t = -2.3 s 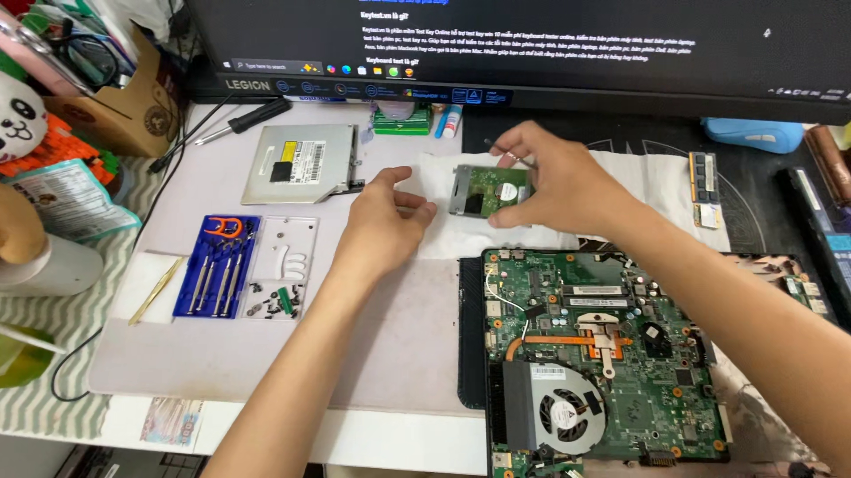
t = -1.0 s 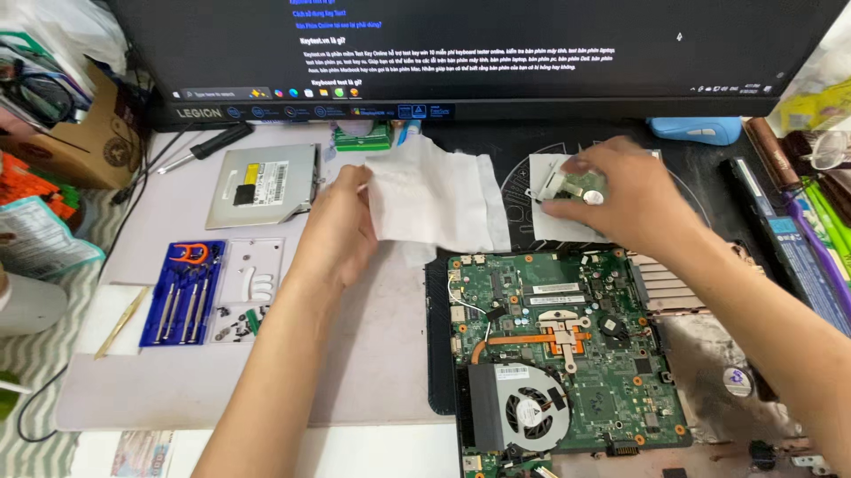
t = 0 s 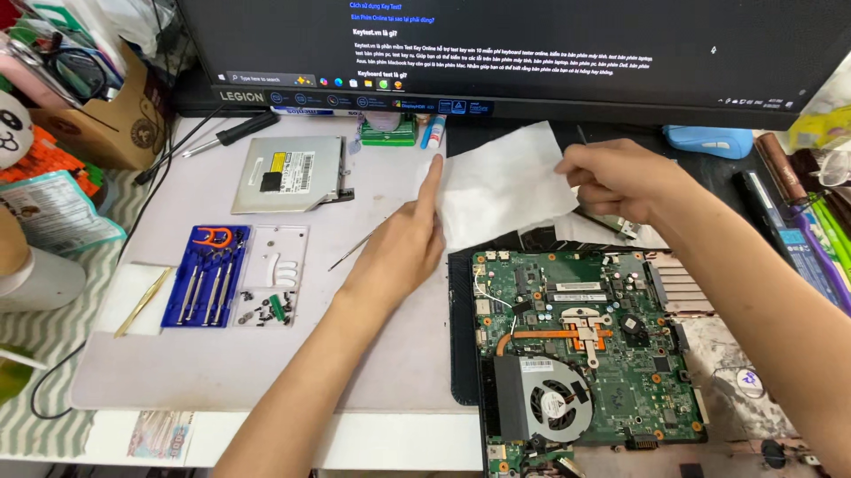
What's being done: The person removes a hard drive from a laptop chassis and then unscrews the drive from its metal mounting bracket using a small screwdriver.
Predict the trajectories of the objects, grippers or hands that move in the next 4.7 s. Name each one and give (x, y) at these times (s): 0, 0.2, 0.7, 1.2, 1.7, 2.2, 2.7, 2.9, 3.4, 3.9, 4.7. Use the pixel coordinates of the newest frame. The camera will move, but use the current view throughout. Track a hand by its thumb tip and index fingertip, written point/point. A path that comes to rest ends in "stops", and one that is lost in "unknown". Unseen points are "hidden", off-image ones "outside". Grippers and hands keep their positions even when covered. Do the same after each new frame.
small silver screwdriver: hidden (586, 145) (570, 159) (574, 187) (573, 235) (576, 230) (574, 203) (569, 202) (597, 194) (588, 209) (430, 228)
white tissue with a torn hole: (492, 190) (500, 185) (386, 240) (413, 237) (383, 219) (383, 219) (383, 219) (383, 219) (408, 247) (366, 251) (363, 287)
white tissue sheet: (505, 186) (505, 208) (497, 216) (496, 211) (510, 190) (512, 196) (520, 195) (517, 192) (488, 191) stops
open laptop chassis with motherboard: (645, 361) (645, 361) (645, 361) (645, 361) (645, 361) (644, 363) (644, 342) (639, 335) (639, 332) (633, 338) (633, 338)
thin metal precision screwdriver: (354, 250) (341, 262) (278, 262) (289, 257) (299, 253) stops
left hand: (432, 231)/(436, 160) (425, 253)/(428, 176) (330, 310)/(345, 254) (418, 247)/(434, 223) (541, 242)/(544, 191) (530, 227)/(537, 197) (527, 228)/(542, 198) (529, 216)/(539, 192) (417, 195)/(433, 182) (423, 336)/(401, 290) (409, 407)/(369, 354)
right hand: (562, 171)/(565, 173) (569, 178)/(572, 176) (560, 188)/(574, 191) (567, 208)/(575, 200) (559, 271)/(575, 252) (564, 268)/(576, 247) (566, 251)/(577, 232) (561, 245)/(571, 230) (573, 236)/(585, 221) (565, 231)/(573, 229) (433, 229)/(429, 227)

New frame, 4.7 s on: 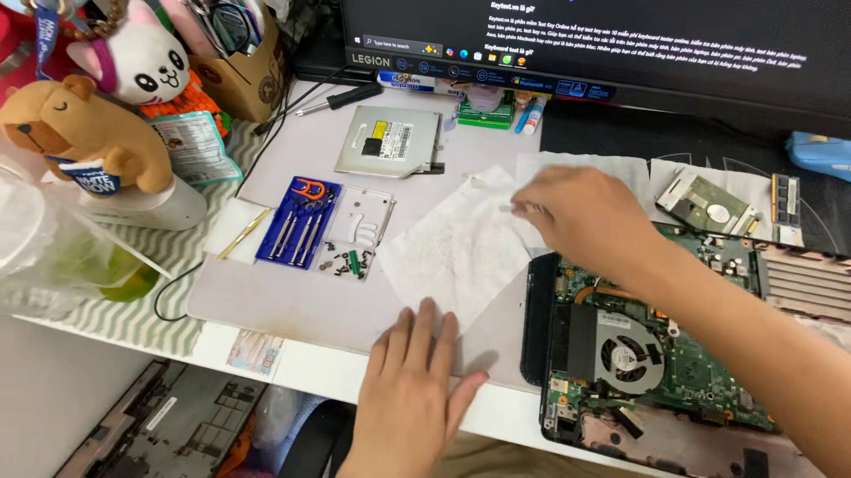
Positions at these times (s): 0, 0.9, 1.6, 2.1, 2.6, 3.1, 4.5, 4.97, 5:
small silver screwdriver: (521, 208) (505, 227) (617, 170) (630, 148) (503, 218) (506, 176) (535, 293) (513, 302) (512, 302)
white tissue with a torn hole: (459, 250) (405, 241) (473, 314) (490, 319) (473, 328) (485, 274) (461, 299) stops
white tissue sheet: (592, 173) (592, 173) (551, 202) (587, 190) (564, 205) stops
left hand: (482, 371)/(449, 316) (290, 237)/(308, 228) (421, 277)/(440, 252) (477, 261)/(481, 241) (452, 270)/(467, 239) (463, 282)/(451, 253) (495, 289)/(497, 256) (497, 280)/(491, 226) (497, 276)/(493, 225)
right hand: (525, 210)/(519, 208) (497, 256)/(516, 246) (601, 180)/(589, 169) (610, 170)/(620, 164) (495, 229)/(494, 222) (499, 220)/(501, 199) (543, 295)/(550, 305) (537, 301)/(534, 310) (537, 302)/(537, 310)

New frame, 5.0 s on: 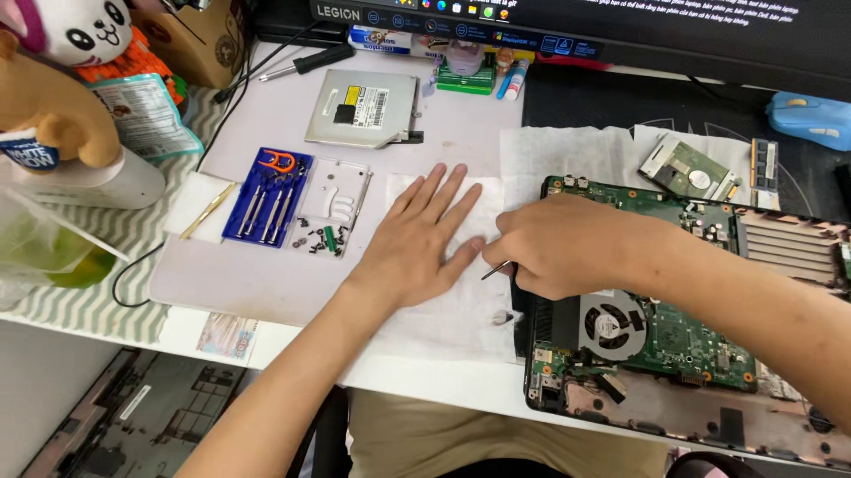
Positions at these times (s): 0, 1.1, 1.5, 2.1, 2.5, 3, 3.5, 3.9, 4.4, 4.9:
small silver screwdriver: (497, 270) (503, 273) (514, 272) (520, 280) (517, 309) (524, 306) (549, 294) (520, 242) (491, 188) hidden
white tissue with a torn hole: (445, 272) (445, 270) (454, 268) (460, 254) (455, 246) (450, 242) (452, 248) (467, 260) stops
left hand: (481, 244)/(476, 190) (475, 192)/(469, 181) (499, 187)/(493, 180) (482, 246)/(479, 233) (483, 314)/(489, 276) (498, 332)/(500, 303) (496, 345)/(504, 319) (489, 284)/(483, 222) (484, 313)/(467, 232) (494, 252)/(495, 186)
right hand: (522, 268)/(523, 277) (530, 266)/(533, 283) (573, 257)/(532, 276) (554, 260)/(540, 284) (545, 295)/(531, 327) (534, 298)/(525, 332) (561, 293)/(530, 303) (574, 240)/(549, 245) (496, 211)/(480, 187) (680, 180)/(697, 137)

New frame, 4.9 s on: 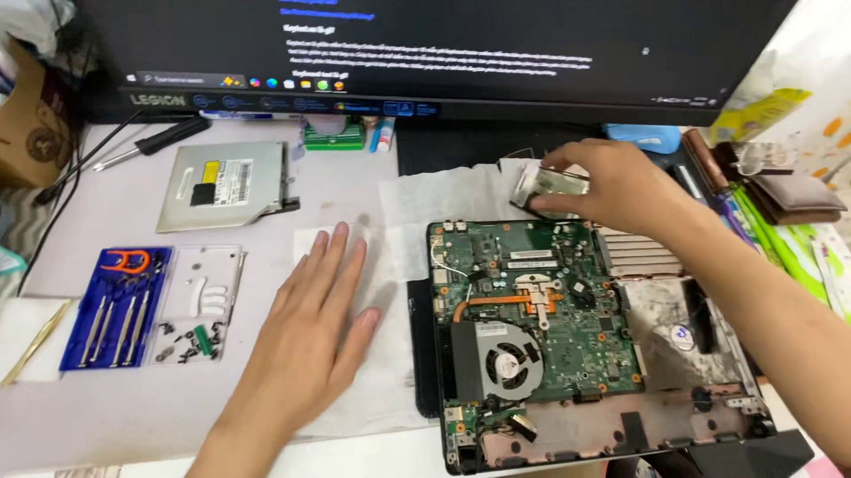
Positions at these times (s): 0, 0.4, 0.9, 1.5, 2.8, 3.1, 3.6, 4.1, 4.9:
hard drive in metal bracket: (556, 190) (552, 187) (550, 185) (543, 189) (331, 354) (332, 359) (338, 365) (344, 351) (325, 384)
small silver screwdriver: hidden hidden hidden hidden hidden hidden hidden (349, 352) (314, 324)
open laptop chassis with motherboard: (592, 339) (592, 339) (592, 339) (590, 324) (570, 328) stops
left hand: (375, 318)/(364, 249) (385, 311)/(347, 247) (427, 262)/(431, 222) (526, 195)/(495, 230) (241, 412)/(227, 329) (256, 375)/(284, 294) (267, 408)/(291, 287) (290, 414)/(285, 309) (313, 426)/(289, 335)
right hand: (537, 207)/(543, 165) (539, 216)/(542, 160) (539, 213)/(537, 165) (536, 211)/(536, 167) (334, 408)/(297, 320) (377, 371)/(344, 311) (354, 401)/(320, 346) (359, 393)/(337, 338) (333, 323)/(335, 322)

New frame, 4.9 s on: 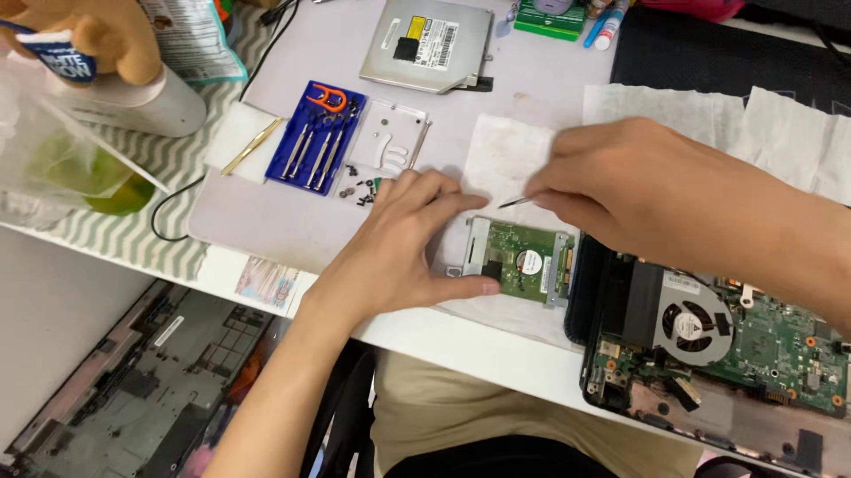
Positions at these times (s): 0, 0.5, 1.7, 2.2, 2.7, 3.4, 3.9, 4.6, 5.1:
small silver screwdriver: (519, 202) (485, 211) (499, 185) (475, 203) (485, 208) (488, 208) (498, 214) hidden hidden
left hand: (493, 296)/(491, 204) (469, 215)/(489, 213) (480, 211)/(464, 222) (481, 210)/(492, 216) (511, 305)/(501, 203) (503, 303)/(490, 216) (507, 309)/(492, 224) (501, 304)/(483, 197) (504, 303)/(482, 203)
right hand: (545, 206)/(538, 208) (505, 193)/(507, 214) (466, 199)/(519, 195) (476, 200)/(520, 203) (477, 188)/(521, 199) (484, 212)/(526, 204) (492, 199)/(528, 197) (527, 206)/(535, 217) (492, 207)/(503, 215)

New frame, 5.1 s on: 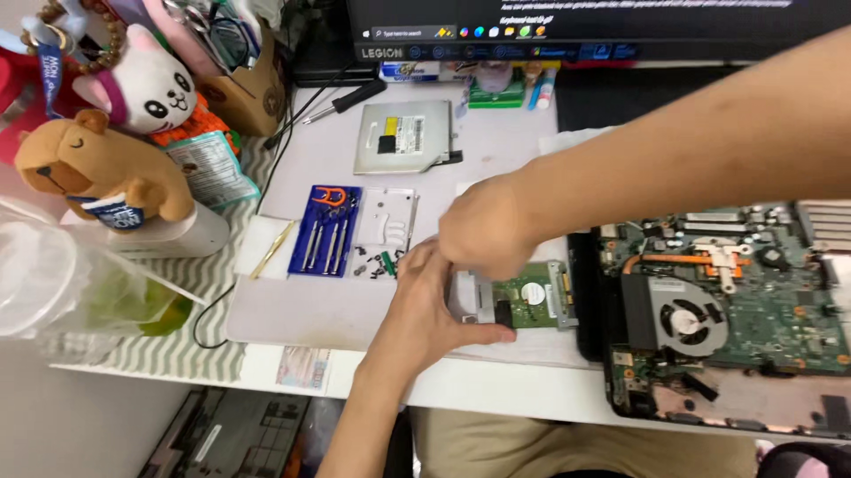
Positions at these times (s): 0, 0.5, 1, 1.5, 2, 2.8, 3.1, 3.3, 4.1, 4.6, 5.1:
left hand: (510, 343)/(471, 260) (506, 345)/(467, 256) (505, 344)/(465, 244) (508, 346)/(468, 247) (504, 352)/(470, 259) (508, 343)/(480, 253) (507, 309)/(487, 245) (491, 261)/(491, 250) (501, 256)/(487, 253) (495, 248)/(495, 213) (496, 255)/(493, 253)
right hand: (479, 262)/(491, 266) (468, 265)/(497, 264) (477, 254)/(492, 256) (499, 260)/(514, 260) (476, 274)/(487, 259) (498, 230)/(462, 254) (508, 252)/(461, 248) (503, 246)/(449, 215) (846, 112)/outside (825, 85)/outside (839, 80)/outside

